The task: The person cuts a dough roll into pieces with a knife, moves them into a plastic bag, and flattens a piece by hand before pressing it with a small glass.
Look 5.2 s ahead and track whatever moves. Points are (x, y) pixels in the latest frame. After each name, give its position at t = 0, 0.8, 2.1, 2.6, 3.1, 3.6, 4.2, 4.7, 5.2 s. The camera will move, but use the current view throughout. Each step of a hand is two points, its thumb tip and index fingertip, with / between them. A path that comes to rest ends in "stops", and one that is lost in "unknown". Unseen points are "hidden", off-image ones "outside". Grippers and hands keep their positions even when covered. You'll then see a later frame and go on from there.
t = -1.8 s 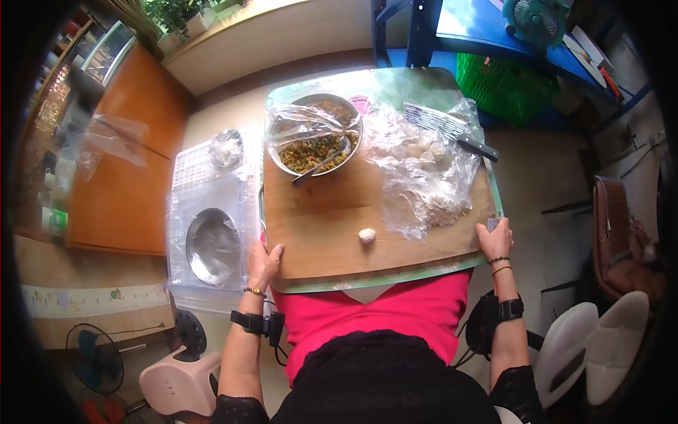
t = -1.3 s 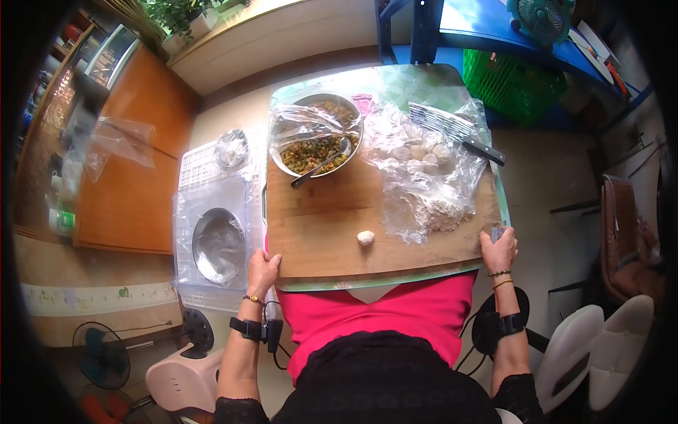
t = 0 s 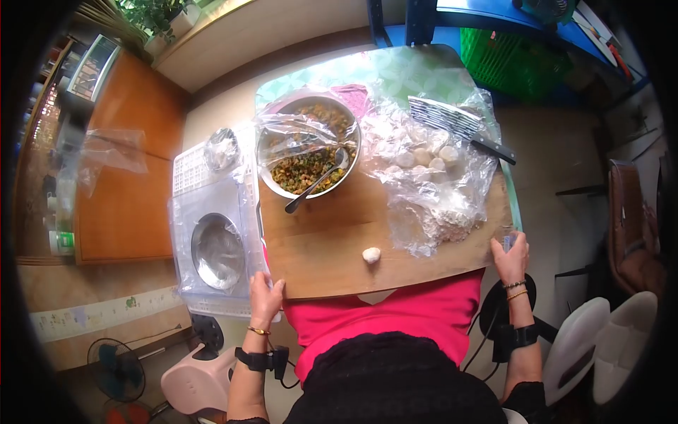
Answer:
small clear glass: (510, 241) (483, 245) (475, 253) (481, 253) (485, 254) (479, 254) (482, 254) (434, 268) (430, 247)
left hand: (282, 279)/(272, 275) (402, 245)/(404, 238) (413, 244)/(386, 212) (407, 222)/(375, 200) (374, 225)/(354, 197) (383, 222)/(356, 200) (401, 236)/(382, 207) (377, 251)/(370, 220) (374, 224)/(372, 213)
right hand: (495, 242)/(515, 234) (463, 255)/(484, 232) (456, 265)/(477, 240) (464, 265)/(483, 240) (468, 266)/(486, 242) (462, 267)/(481, 241) (465, 267)/(483, 239) (420, 284)/(429, 251) (416, 261)/(433, 228)

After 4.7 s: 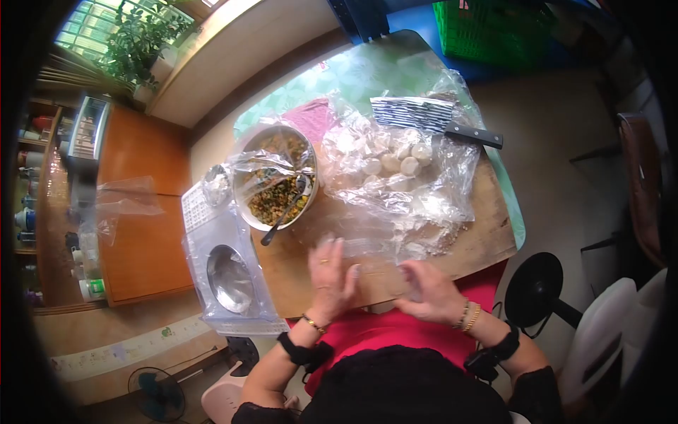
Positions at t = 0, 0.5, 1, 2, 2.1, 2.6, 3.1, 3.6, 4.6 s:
small clear glass: (411, 282) (401, 262) (389, 292) (397, 291) (397, 292) (395, 298) (406, 296) stops
small piece of dough: hidden hidden hidden (350, 271) (347, 274) (339, 278) (331, 282) (323, 285) (343, 271)
left hand: (356, 269)/(341, 241) (349, 242)/(345, 231) (322, 253)/(319, 245) (358, 278)/(348, 265) (356, 277)/(347, 264) (360, 276)/(352, 264) (380, 277)/(361, 242) (345, 287)/(315, 263) (350, 275)/(340, 265)
right hand: (397, 300)/(404, 264) (388, 278)/(403, 242) (376, 309)/(389, 271) (382, 308)/(395, 273) unknown

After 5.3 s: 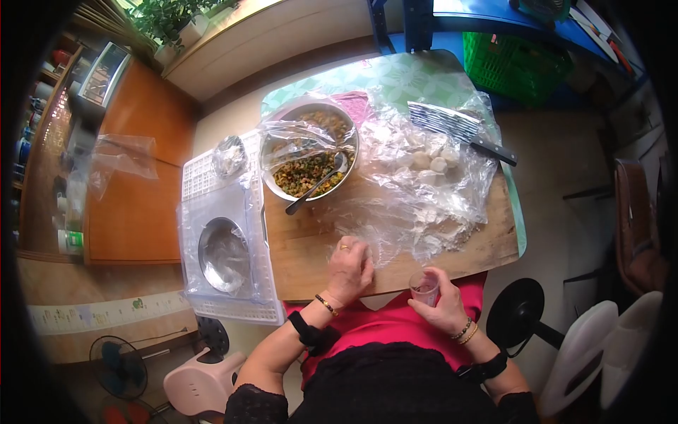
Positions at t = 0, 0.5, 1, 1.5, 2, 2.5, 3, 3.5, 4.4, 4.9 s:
small clear glass: (424, 288) (422, 289) (421, 289) (421, 286) (408, 274) (397, 240) (352, 248) (357, 255) (369, 219) (366, 243)
small piece of dough: hidden hidden hidden hidden hidden (355, 254) (329, 260) (341, 257) (360, 246) (356, 261)
left hand: (374, 258)/(366, 245) (376, 261)/(366, 233) (374, 243)/(366, 215) (376, 222)/(364, 198) (372, 249)/(365, 234) (359, 266)/(352, 246) (333, 267)/(330, 252) (344, 266)/(340, 245) (365, 256)/(355, 241) (355, 272)/(352, 260)

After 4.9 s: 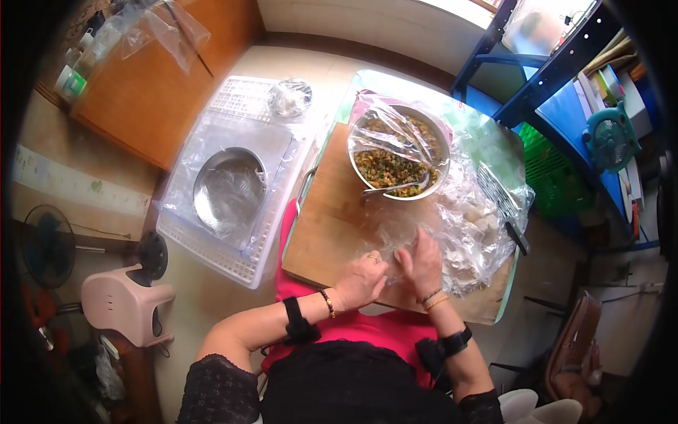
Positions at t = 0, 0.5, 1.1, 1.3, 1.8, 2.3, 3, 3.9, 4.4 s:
small clear glass: (406, 258) (434, 245) (429, 242) (419, 251) (436, 238) (416, 244) (412, 262) (401, 259) (395, 256)
small piece of dough: (391, 269) (405, 254) (404, 246) (405, 245) (404, 245) (395, 257) (402, 264) (391, 264) (384, 262)
left hand: (383, 278)/(387, 266) (398, 296)/(406, 281) (401, 295)/(411, 279) (395, 295)/(407, 277) (403, 288)/(407, 264) (387, 309)/(396, 278) (392, 318)/(405, 290) (391, 316)/(397, 283) (385, 316)/(393, 283)
right hand: (396, 253)/(419, 226) (419, 249)/(437, 223) (412, 240)/(439, 217) (406, 251)/(431, 220) (419, 239)/(443, 213) (394, 247)/(427, 217) (397, 269)/(415, 234) (390, 260)/(407, 223) (384, 256)/(404, 220)

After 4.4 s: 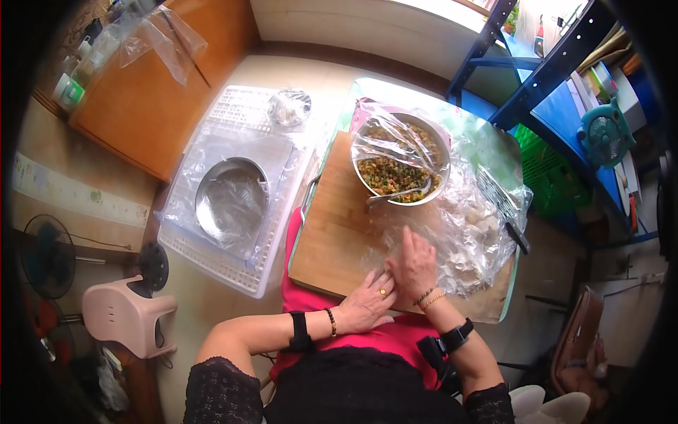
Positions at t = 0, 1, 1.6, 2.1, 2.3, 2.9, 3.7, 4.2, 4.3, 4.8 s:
small clear glass: (400, 261) (410, 244) (412, 269) (397, 270) (400, 256) (422, 247) (404, 270) (398, 261) (410, 243) (411, 274)
left hand: (392, 320)/(399, 287) (394, 308)/(402, 283) (385, 295)/(392, 282) (384, 317)/(392, 288) (379, 318)/(387, 288) (386, 303)/(385, 269) (391, 323)/(399, 292) (388, 318)/(394, 286) (391, 314)/(394, 281) (389, 327)/(402, 299)
right hand: (389, 261)/(408, 225) (391, 249)/(417, 220) (400, 272)/(423, 239) (383, 270)/(406, 238) (381, 259)/(405, 227) (402, 249)/(428, 226) (391, 273)/(414, 238) (384, 264)/(404, 229) (391, 250)/(415, 219) (399, 276)/(417, 245)

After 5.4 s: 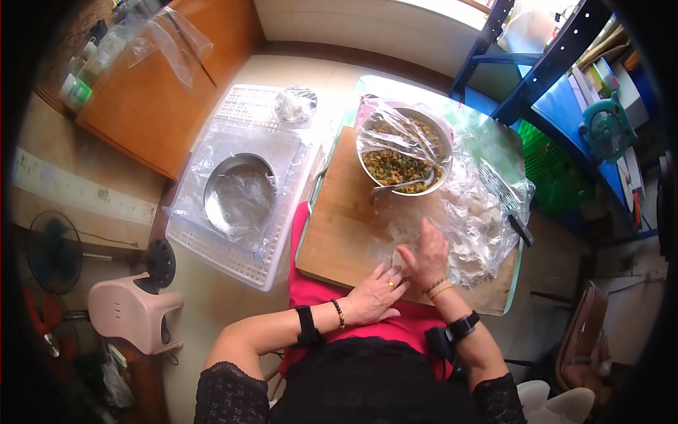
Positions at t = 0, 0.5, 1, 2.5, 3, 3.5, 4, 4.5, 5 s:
small clear glass: (417, 246) (406, 260) (400, 262) (434, 235) (417, 254) (407, 264) (412, 258) (429, 237) (420, 235)
small piece of dough: (402, 259) (397, 258) (389, 256) (388, 248) (402, 258) (397, 259) (397, 258) (394, 256) (389, 252)
left hand: (398, 313)/(407, 282) (391, 313)/(400, 284) (387, 308)/(393, 283) (396, 293)/(399, 265) (392, 307)/(401, 286) (389, 309)/(400, 288) (393, 310)/(404, 284) (393, 306)/(403, 279) (388, 298)/(393, 270)
right hand: (399, 252)/(421, 221) (395, 262)/(413, 231) (387, 262)/(404, 231) (415, 234)/(438, 210) (401, 257)/(420, 226) (397, 267)/(414, 233) (399, 257)/(416, 222) (410, 241)/(432, 213) (401, 234)/(425, 213)

